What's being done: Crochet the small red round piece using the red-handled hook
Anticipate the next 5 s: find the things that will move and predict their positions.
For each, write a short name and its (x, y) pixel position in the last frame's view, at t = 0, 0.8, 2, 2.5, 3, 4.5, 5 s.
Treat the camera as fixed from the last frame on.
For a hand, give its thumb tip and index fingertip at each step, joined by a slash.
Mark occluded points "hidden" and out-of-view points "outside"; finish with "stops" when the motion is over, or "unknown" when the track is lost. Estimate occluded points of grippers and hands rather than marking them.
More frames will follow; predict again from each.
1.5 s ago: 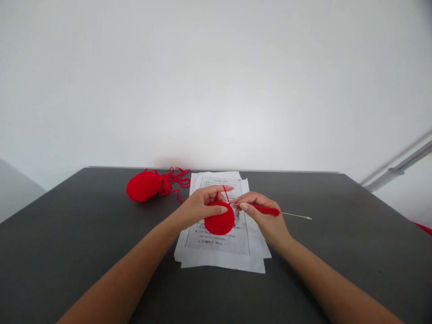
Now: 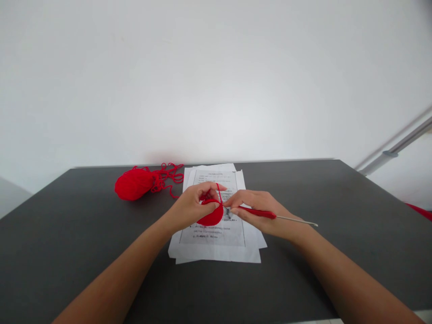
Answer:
small red round crochet piece: (211, 212) (214, 222) (215, 214) (222, 213) (214, 224) (197, 216) (210, 220)
red-handled crochet hook: (263, 213) (264, 218) (256, 210) (240, 229) (258, 225) (262, 212) (258, 223)
left hand: (218, 205)/(226, 191) (221, 208)/(227, 185) (220, 203)/(224, 175) (225, 199)/(223, 173) (221, 208)/(231, 184) (210, 206)/(220, 190) (220, 211)/(227, 187)
right hand: (234, 211)/(228, 213) (232, 212)/(227, 213) (230, 199)/(226, 206) (227, 205)/(224, 207) (227, 214)/(225, 210) (233, 205)/(231, 210) (228, 213)/(225, 213)

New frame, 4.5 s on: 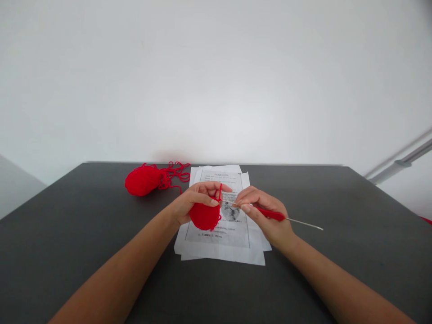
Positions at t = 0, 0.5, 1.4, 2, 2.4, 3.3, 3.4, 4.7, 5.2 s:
small red round crochet piece: (205, 214) (218, 219) (216, 212) (217, 207) (220, 207) (226, 207) (224, 207) (218, 213) (216, 213)
red-handled crochet hook: (271, 214) (266, 225) (271, 205) (268, 216) (258, 226) (254, 226) (256, 221) (270, 200) (267, 197)
left hand: (218, 205)/(229, 191) (228, 211)/(235, 187) (226, 206)/(232, 191) (222, 205)/(229, 195) (225, 204)/(232, 197) (232, 198)/(232, 181) (229, 198)/(231, 183) (225, 208)/(231, 198) (224, 208)/(229, 201)
right hand: (242, 206)/(240, 210) (236, 213)/(233, 213) (243, 204)/(244, 205) (238, 211)/(237, 213) (235, 215)/(232, 216) (236, 205)/(232, 205) (236, 206)/(234, 206) (241, 205)/(242, 206) (241, 201)/(244, 203)

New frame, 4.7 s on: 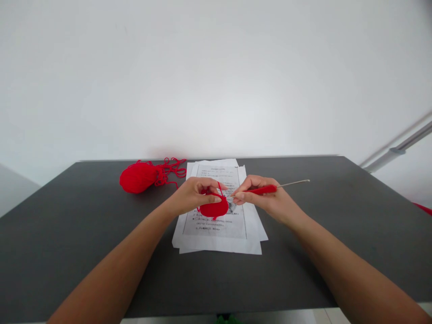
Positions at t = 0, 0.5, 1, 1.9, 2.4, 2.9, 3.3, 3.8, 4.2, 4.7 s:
small red round crochet piece: (214, 206) (212, 206) (213, 202) (219, 201) (222, 204) (224, 210) (221, 205) (220, 201) (223, 207) (207, 198)
red-handled crochet hook: (265, 190) (262, 187) (262, 188) (267, 198) (270, 205) (264, 217) (256, 213) (247, 216) (250, 209) (255, 211)
left hand: (220, 201)/(226, 191) (219, 201)/(224, 193) (224, 198)/(225, 187) (226, 194)/(231, 183) (232, 194)/(229, 183) (233, 199)/(237, 180) (229, 194)/(230, 175) (226, 190)/(228, 176) (225, 194)/(229, 181) (221, 191)/(223, 179)
right hand: (235, 197)/(238, 198) (236, 192)/(239, 195) (237, 189)/(238, 193) (236, 194)/(236, 195) (237, 197)/(237, 197) (234, 203)/(233, 205) (236, 201)/(228, 196) (227, 202)/(219, 192) (229, 203)/(221, 196) (231, 204)/(223, 196)

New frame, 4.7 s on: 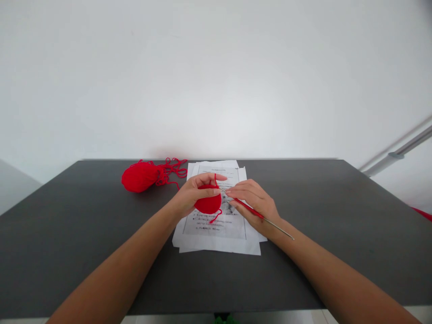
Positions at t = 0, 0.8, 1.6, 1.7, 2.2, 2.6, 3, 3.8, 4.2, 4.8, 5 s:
small red round crochet piece: (208, 199) (198, 200) (212, 204) (214, 205) (216, 203) (218, 206) stops
red-handled crochet hook: (254, 212) (256, 210) (258, 213) (257, 216) (263, 199) (264, 196) (266, 194) stops
left hand: (221, 192)/(224, 180) (211, 196)/(216, 188) (225, 199)/(226, 189) (226, 198)/(229, 187) (224, 193)/(225, 186) (225, 194)/(226, 186) (225, 196)/(225, 188) stops
right hand: (231, 205)/(224, 197) (233, 207)/(225, 203) (233, 204)/(230, 204) (233, 205)/(229, 203) (237, 195)/(235, 193) (239, 193)/(237, 192) (241, 192)/(239, 192) stops

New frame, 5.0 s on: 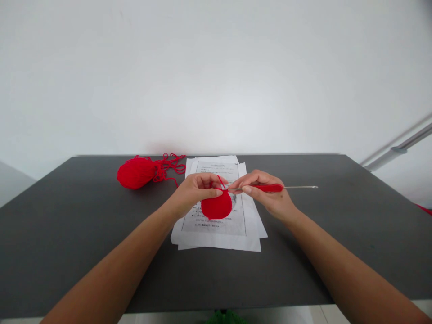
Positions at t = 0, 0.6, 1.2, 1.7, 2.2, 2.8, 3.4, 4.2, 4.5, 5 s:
small red round crochet piece: (217, 204) (222, 207) (212, 198) (208, 191) (216, 199) (221, 199) (220, 197) (227, 198) (230, 199) (226, 203)
red-handled crochet hook: (270, 188) (267, 205) (264, 192) (236, 206) stops
small yellow stitch marker: hidden hidden hidden hidden (242, 185) (233, 186) (234, 182) hidden hidden hidden
left hand: (225, 194)/(226, 185) (229, 193)/(227, 185) (219, 183)/(215, 178) (212, 178)/(209, 173) (221, 186)/(218, 180) (226, 187)/(224, 180) (224, 183)/(222, 179) (208, 167)/(205, 175) (200, 170)/(199, 165) (226, 184)/(227, 191)
right hand: (243, 189)/(241, 190) (237, 198)/(231, 197) (239, 188)/(238, 191) (247, 187)/(234, 183) (243, 185)/(245, 186) (232, 186)/(234, 188) (236, 184)/(230, 185) (235, 192)/(241, 200) (236, 192)/(244, 200) (232, 195)/(238, 204)

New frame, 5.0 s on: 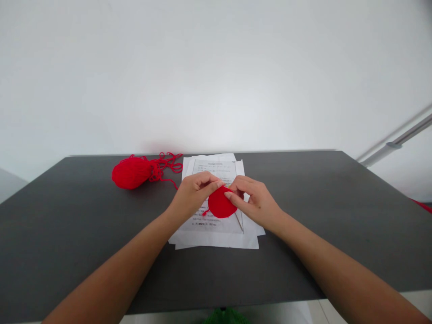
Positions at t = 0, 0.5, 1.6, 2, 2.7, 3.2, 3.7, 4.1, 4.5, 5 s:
small red round crochet piece: (222, 202) (225, 197) (225, 199) (228, 204) (229, 205) (225, 197) (223, 194) (223, 192) hidden hidden
small yellow stitch marker: hidden (232, 182) (238, 186) (239, 189) (240, 190) (238, 186) (234, 187) (234, 185) (233, 186) (230, 188)
left hand: (222, 183)/(224, 190) (224, 178)/(227, 180) (226, 189)/(228, 188) (229, 192)/(233, 191) (232, 193)/(236, 191) (226, 190)/(231, 190) (225, 189)/(230, 192) (226, 192)/(232, 191) (228, 193)/(233, 191) (222, 193)/(225, 197)
right hand: (228, 194)/(235, 203) (234, 191)/(237, 199) (232, 193)/(239, 189) (235, 197)/(240, 192) (237, 199)/(242, 193) (234, 196)/(238, 189) (232, 187)/(236, 188) (235, 187)/(238, 188) (233, 188)/(238, 188) (230, 190)/(234, 191)

